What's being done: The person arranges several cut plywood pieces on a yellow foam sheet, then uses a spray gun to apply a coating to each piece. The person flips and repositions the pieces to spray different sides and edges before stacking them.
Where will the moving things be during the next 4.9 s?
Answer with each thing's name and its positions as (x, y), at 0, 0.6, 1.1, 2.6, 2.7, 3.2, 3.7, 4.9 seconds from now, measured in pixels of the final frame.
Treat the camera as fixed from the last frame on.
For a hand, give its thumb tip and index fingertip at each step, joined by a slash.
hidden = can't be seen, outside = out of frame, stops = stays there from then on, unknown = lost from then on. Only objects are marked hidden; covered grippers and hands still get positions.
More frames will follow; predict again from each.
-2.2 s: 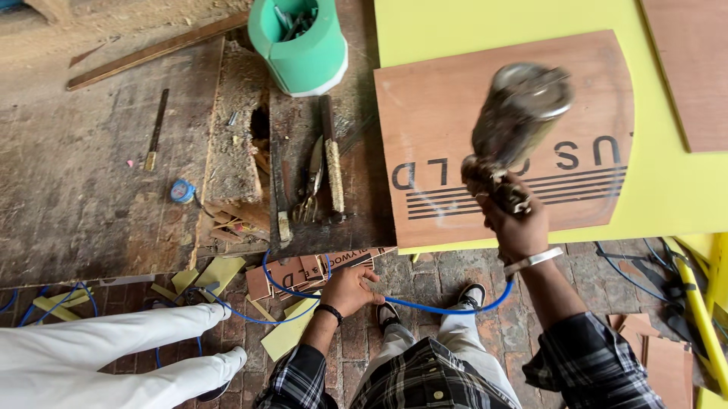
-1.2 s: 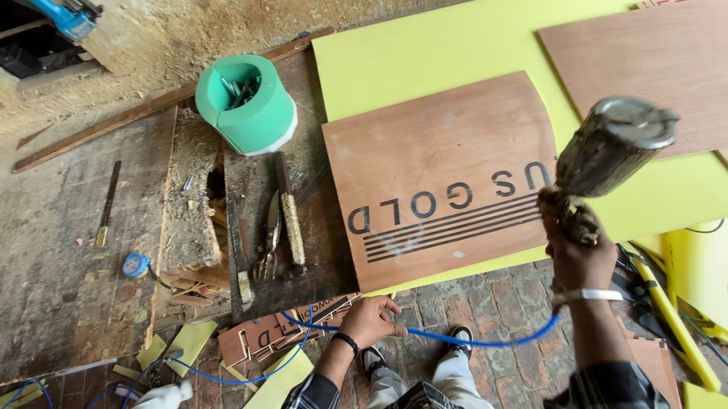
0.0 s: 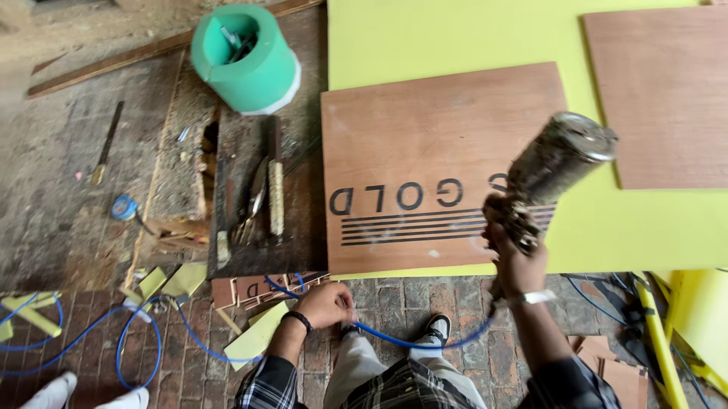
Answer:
metal spray gun: (546, 176) (254, 136) (260, 136) (263, 128) stops
blue air hose: (404, 343) (89, 258) (141, 209) (233, 191) stops
curved plywood panel with US GOLD print and taped square: (441, 170) (441, 170) (441, 170) (475, 166) (480, 150) (474, 121) (480, 108) (461, 165)
left hand: (361, 318)/(355, 304) (266, 202)/(255, 187) (246, 187)/(243, 172) (318, 206)/(328, 193) (316, 184)/(322, 174) (323, 136)/(320, 130) (324, 140)/(315, 129) (330, 199)/(326, 180)
right hand: (496, 230)/(503, 212) (258, 199)/(269, 168) (308, 234)/(313, 226) (606, 175)/(602, 168) (620, 150)/(622, 145) (630, 93)/(631, 83) (615, 92)/(624, 106) (562, 157)/(576, 143)

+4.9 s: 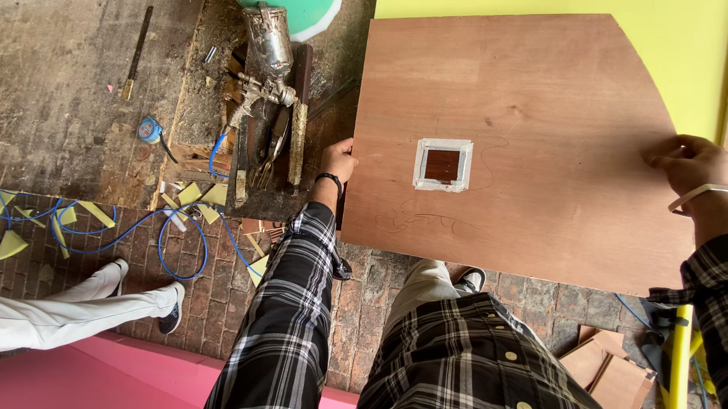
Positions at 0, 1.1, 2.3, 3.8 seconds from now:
curved plywood panel with US GOLD print and taped square: (512, 148) (488, 150) (467, 159) (460, 207)
plain plywood panel with curved edge: outside outside outside (721, 69)
left hand: (355, 160)/(353, 138) (385, 159)/(389, 136) (513, 176)/(521, 126) (478, 145)/(477, 147)
right hand: (646, 157)/(672, 141) (632, 179)/(637, 148) (543, 208)/(570, 160) (564, 170)/(553, 165)

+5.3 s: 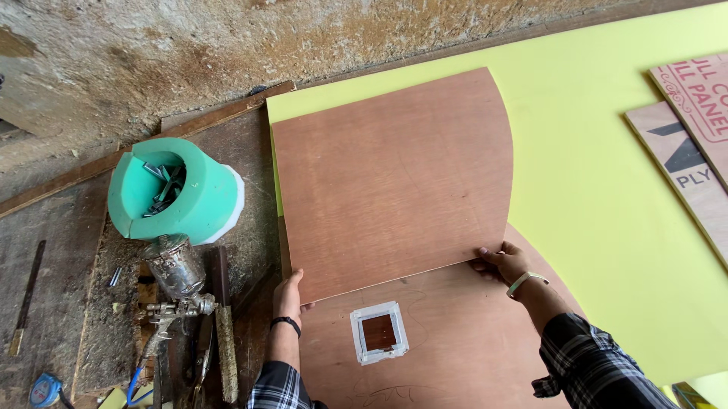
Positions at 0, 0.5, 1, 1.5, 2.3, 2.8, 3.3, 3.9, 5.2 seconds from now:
plain plywood panel with curved edge: (396, 184) (399, 192) (396, 199) (400, 195) (412, 194) (410, 216) (414, 224) (404, 261) (410, 265)
left hand: (300, 268)/(307, 272) (293, 266)/(301, 282) (292, 273)/(305, 294) (294, 271)/(305, 289) (306, 281)/(312, 299) (485, 355)/(479, 358) (435, 351)/(399, 320) (413, 360)/(384, 347) (564, 272)/(550, 252)
right hand: (481, 247)/(483, 247) (486, 263)/(485, 259) (483, 270)/(483, 268) (485, 267)/(486, 266) (506, 268)/(504, 263) (527, 205)/(539, 194) (490, 312)/(484, 257) (538, 331)/(525, 302) outside

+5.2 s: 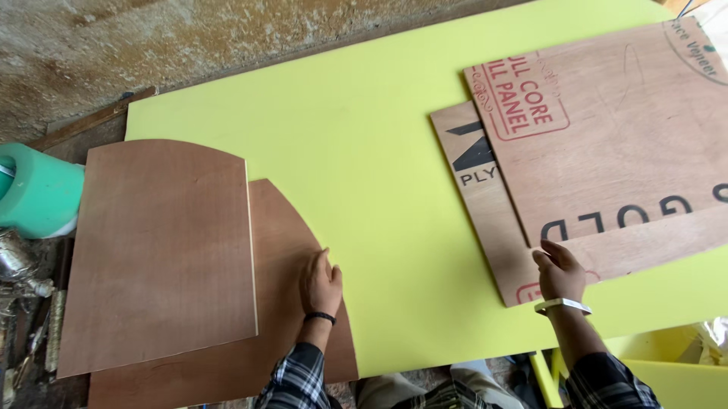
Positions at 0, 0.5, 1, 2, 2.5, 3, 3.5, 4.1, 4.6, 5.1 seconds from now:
metal spray gun: (16, 270) (16, 270) (16, 270) (16, 270) (16, 270) (16, 270) (16, 270) (16, 270) (46, 273) (15, 300)
blue air hose: (0, 386) (0, 386) (0, 386) (0, 386) (0, 386) (0, 386) (0, 386) (0, 386) (0, 386) outside
curved plywood panel with ZEZ print: (535, 244) (535, 244) (568, 203) (559, 191) (346, 248) (339, 281) (352, 259) (311, 229) (273, 225) (285, 230)
plywood panel with red FULL CORE stamp: (603, 136) (569, 129) (605, 87) (631, 49) (609, 54) (632, 123) (565, 132) stops
left hand: (337, 265)/(327, 248) (499, 301)/(494, 272) (498, 310)/(493, 283) (512, 249)/(503, 245) (281, 397)/(281, 379) (241, 397)/(242, 383) (277, 382)/(267, 365) (190, 332)/(186, 322) (54, 320)/(6, 316) (49, 343)/(52, 347)
right hand: (531, 248)/(540, 238) (573, 200)/(586, 209) (657, 132)/(628, 140) (650, 60)/(640, 63) (706, 55)/(706, 52) (668, 189)/(683, 173) (420, 306)/(396, 269) (339, 332)/(322, 297) (230, 369)/(218, 314) (239, 381)/(240, 321)

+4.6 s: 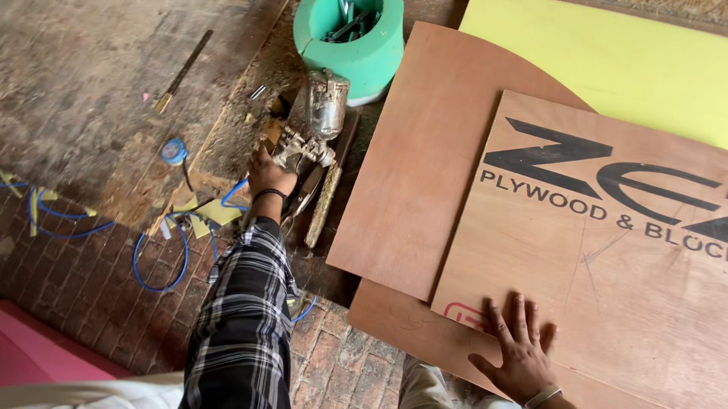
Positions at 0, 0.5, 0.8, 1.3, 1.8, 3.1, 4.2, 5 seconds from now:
metal spray gun: (316, 123) (300, 139) (428, 166) (642, 194) outside outside outside outside
blue air hose: (230, 195) (287, 311) (284, 316) (481, 362) (508, 372) outside outside outside
curved plywood panel with ZEZ print: (597, 244) (597, 255) (611, 275) stops
left hand: (288, 167)/(260, 138) (293, 196)/(285, 197) (400, 248)/(399, 232) (481, 366)/(461, 355) (479, 366)/(465, 360) outside outside outside
right hand: (471, 357)/(492, 298) (460, 367)/(483, 307) (434, 280)/(459, 245) (565, 222)/(579, 213) (651, 212)/(669, 200) outside outside outside

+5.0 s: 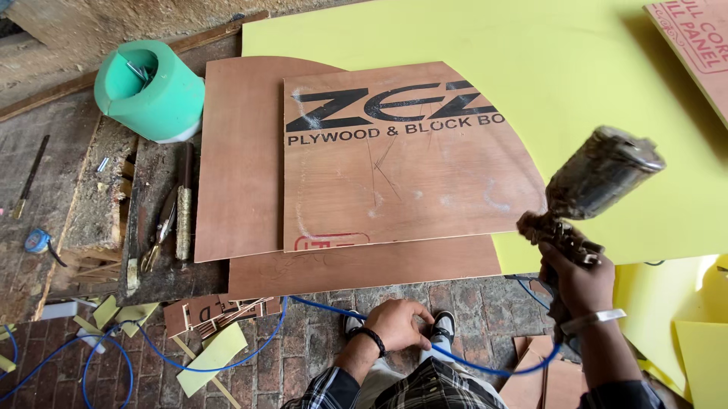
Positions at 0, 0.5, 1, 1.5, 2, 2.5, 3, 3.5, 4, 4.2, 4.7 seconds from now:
metal spray gun: (586, 195) (585, 165) (515, 204) (502, 222) (477, 220) (532, 273) outside outside outside outside outside
blue air hose: (449, 354) (458, 344) (333, 347) (303, 330) (285, 323) (331, 357) outside outside outside outside hidden
curved plywood panel with ZEZ print: (404, 161) (404, 161) (409, 160) (392, 166) (269, 124) (297, 147) (297, 147) (297, 147) hidden hidden hidden
left hand: (429, 349)/(427, 324) (426, 338)/(420, 319) (275, 216)/(280, 220) (278, 204)/(296, 203) (237, 218)/(236, 216) (352, 272)/(361, 267) (454, 317)/(462, 318) outside outside outside (587, 404)/(606, 403)
right hand: (542, 243)/(546, 233) (538, 219)/(545, 196) (480, 254)/(486, 234) (452, 263)/(463, 246) (430, 258)/(443, 242) (466, 294)/(482, 278) outside outside outside outside outside

